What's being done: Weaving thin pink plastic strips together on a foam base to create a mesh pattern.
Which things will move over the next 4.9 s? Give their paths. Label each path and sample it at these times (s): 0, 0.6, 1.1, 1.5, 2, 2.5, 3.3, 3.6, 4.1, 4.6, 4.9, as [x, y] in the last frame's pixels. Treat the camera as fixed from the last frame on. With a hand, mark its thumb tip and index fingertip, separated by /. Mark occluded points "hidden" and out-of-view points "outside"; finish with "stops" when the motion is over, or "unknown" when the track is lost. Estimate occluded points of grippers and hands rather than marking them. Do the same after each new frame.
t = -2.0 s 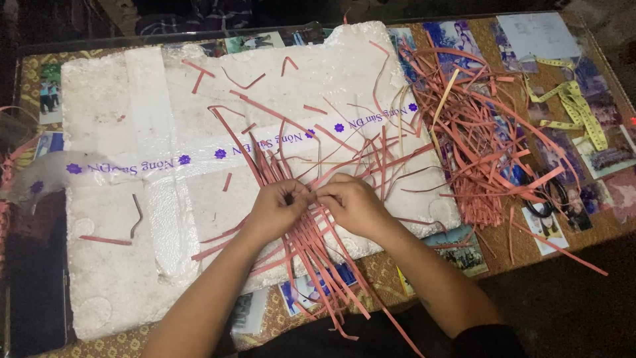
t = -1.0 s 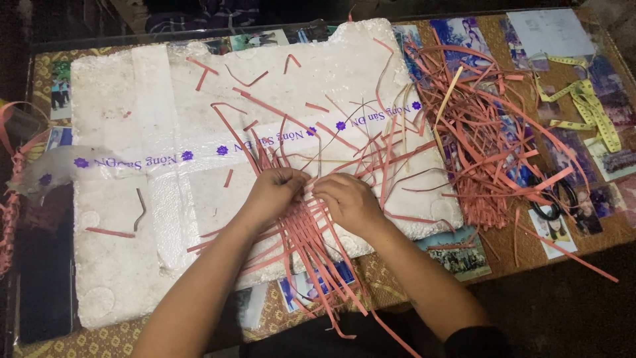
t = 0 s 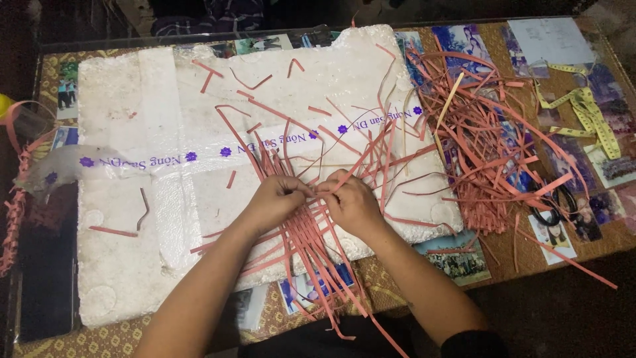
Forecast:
thin pink plastic strip: [348, 264] [348, 265] [348, 259] [349, 254] [350, 255] [348, 254] [345, 245] [339, 239] [306, 201] stops
left hand: [302, 196]/[313, 195] [312, 186]/[316, 188] [299, 180]/[304, 185] [284, 169]/[292, 176] [298, 177]/[308, 176] [290, 178]/[304, 178] [298, 174]/[300, 165] [294, 171]/[297, 172] [269, 139]/[273, 135] [320, 185]/[320, 179] [332, 184]/[332, 178]
right hand: [322, 193]/[320, 194] [321, 195]/[320, 194] [320, 186]/[317, 184] [308, 190]/[309, 187] [310, 187]/[308, 184] [309, 186]/[311, 183] [310, 184]/[311, 183] [309, 186]/[309, 184] [305, 189]/[305, 185] stops

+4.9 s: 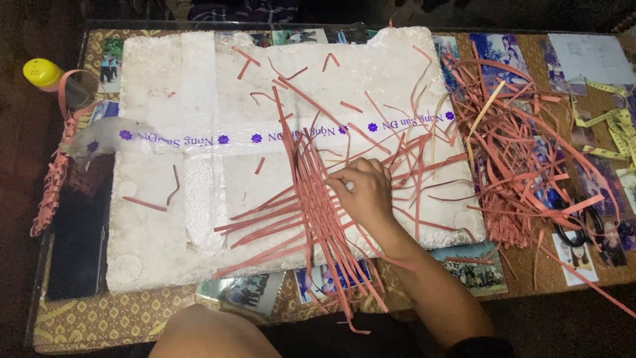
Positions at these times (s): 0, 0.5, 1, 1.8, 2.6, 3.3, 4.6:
left hand: [364, 181]/[364, 175] [359, 206]/[369, 195] [316, 197]/[321, 177] [316, 197]/[327, 187] [325, 200]/[327, 188] [330, 205]/[326, 192] [330, 201]/[329, 190]
right hand: [330, 184]/[333, 181] [332, 184]/[334, 181] [329, 186]/[330, 183] [344, 209]/[345, 200] [341, 212]/[338, 204] [351, 233]/[347, 223] [342, 205]/[340, 202]

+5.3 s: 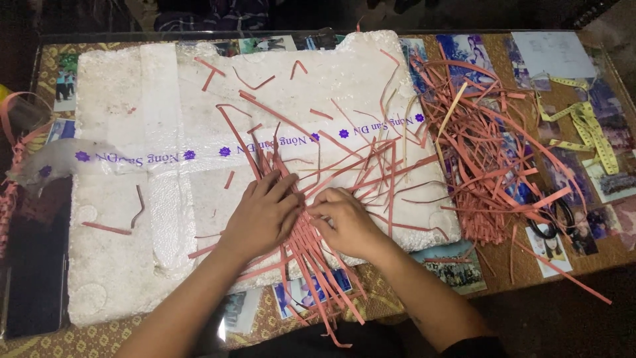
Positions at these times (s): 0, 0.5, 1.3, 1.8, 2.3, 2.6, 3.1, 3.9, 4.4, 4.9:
woven pink strip mesh: [298, 225] [304, 227] [306, 230] [306, 227] [291, 209] [287, 210] [288, 208] [290, 205] [291, 205] [297, 219]
left hand: [299, 209]/[297, 202] [308, 218]/[303, 200] [309, 218]/[306, 202] [309, 218]/[304, 202] [297, 218]/[274, 192] [294, 219]/[270, 192] [294, 219]/[274, 195] [294, 218]/[276, 201] [298, 218]/[279, 203] [299, 220]/[281, 205]
right hand: [314, 223]/[310, 217] [315, 229]/[310, 218] [327, 246]/[325, 239] [313, 209]/[306, 201] [304, 197]/[294, 188] [300, 197]/[293, 189] [301, 197]/[296, 192] [303, 197]/[299, 193] [301, 197]/[300, 196] [320, 222]/[318, 217]

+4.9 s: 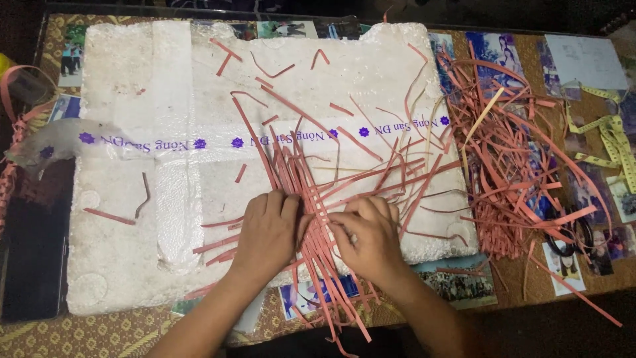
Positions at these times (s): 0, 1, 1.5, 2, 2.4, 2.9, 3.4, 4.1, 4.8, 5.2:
left hand: [312, 218]/[294, 201] [307, 219]/[314, 203] [308, 217]/[315, 203] [306, 218]/[314, 204] [303, 219]/[312, 204] [300, 272]/[296, 255] [292, 261]/[298, 253] [291, 263]/[302, 249] stops
right hand: [335, 222]/[332, 217] [332, 227]/[325, 219] [343, 246]/[340, 239] [337, 252]/[336, 252] [318, 250]/[315, 245] [329, 252]/[320, 244] [328, 248]/[323, 243] [338, 240]/[330, 234] [344, 245]/[334, 242] [339, 243]/[333, 239]

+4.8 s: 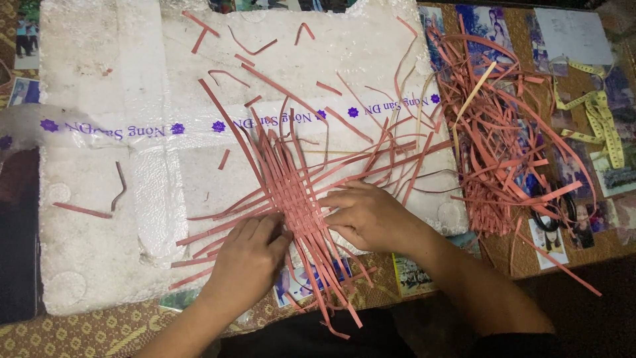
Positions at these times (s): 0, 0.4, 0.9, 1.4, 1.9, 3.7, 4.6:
long pink plastic strip: hidden hidden hidden hidden hidden outside [387, 271]
left hand: [280, 250]/[288, 232] [278, 250]/[289, 231] [278, 249]/[290, 230] [285, 246]/[289, 229] [285, 250]/[287, 235] [291, 256]/[287, 240] [299, 261]/[300, 248]
right hand: [334, 228]/[323, 225] [329, 226]/[323, 223] [328, 220]/[325, 220] [347, 223]/[328, 217] [487, 219]/[487, 215] outside [396, 286]/[395, 291]

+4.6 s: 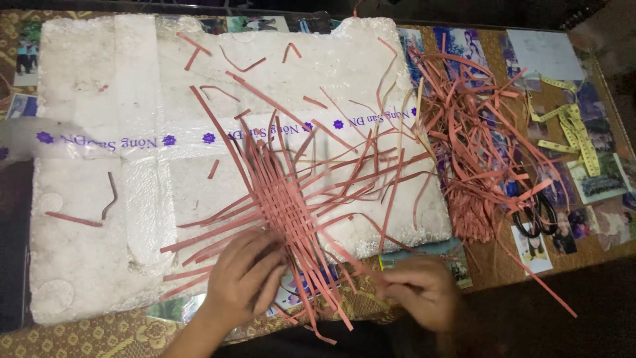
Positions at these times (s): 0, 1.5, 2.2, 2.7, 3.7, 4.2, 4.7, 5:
long pink plastic strip: [370, 272] [269, 197] [234, 194] [295, 218] [398, 241] [396, 259] [385, 254] [371, 242]
left hand: [285, 264]/[285, 252] [258, 228]/[263, 199] [238, 200]/[222, 197] [299, 222]/[292, 226] [308, 236]/[313, 211] [296, 228]/[302, 210] [289, 221]/[293, 185] [293, 224]/[304, 192]
right hand: [378, 287]/[377, 292] [360, 292]/[356, 296] [353, 310]/[361, 312] [353, 316]/[342, 284] [400, 256]/[389, 240] [408, 275]/[397, 265] [381, 267]/[372, 249] [378, 252]/[367, 237]

